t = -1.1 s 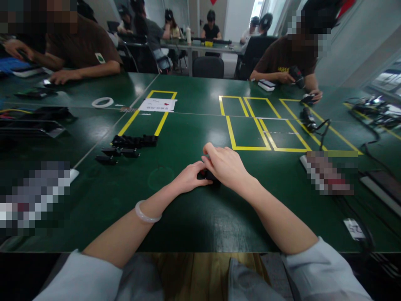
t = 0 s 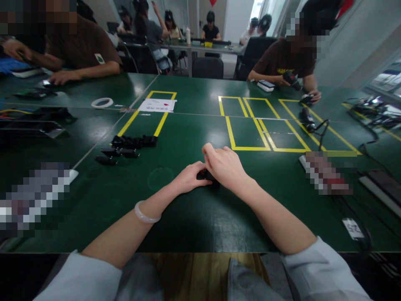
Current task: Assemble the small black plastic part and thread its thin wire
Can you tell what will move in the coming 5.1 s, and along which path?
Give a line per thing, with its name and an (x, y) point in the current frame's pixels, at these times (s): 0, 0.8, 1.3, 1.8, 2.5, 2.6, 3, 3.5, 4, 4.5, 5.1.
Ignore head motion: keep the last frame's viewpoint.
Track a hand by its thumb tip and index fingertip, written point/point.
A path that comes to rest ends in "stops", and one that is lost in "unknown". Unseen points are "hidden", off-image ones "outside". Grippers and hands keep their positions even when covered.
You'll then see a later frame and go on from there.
right hand: (207, 156)/(206, 155) (205, 156)/(207, 156) (209, 156)/(206, 154) (210, 155)/(208, 154) (226, 146)/(222, 144) (227, 148)/(223, 146) (229, 150)/(225, 148) (229, 151)/(225, 149) (226, 150)/(226, 150) (222, 153)/(225, 153) (226, 154)/(224, 153)

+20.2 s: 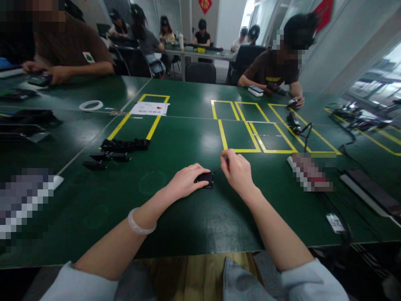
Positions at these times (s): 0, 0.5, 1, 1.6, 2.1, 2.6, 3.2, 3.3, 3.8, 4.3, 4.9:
right hand: (222, 158)/(221, 158) (224, 159)/(221, 156) (223, 158)/(220, 158) (220, 159)/(220, 158) (221, 159)/(222, 161) (221, 158)/(221, 158) (223, 158)/(219, 155) (223, 159)/(218, 155) (221, 160)/(218, 158) (221, 157)/(219, 158) (213, 158)/(216, 159)

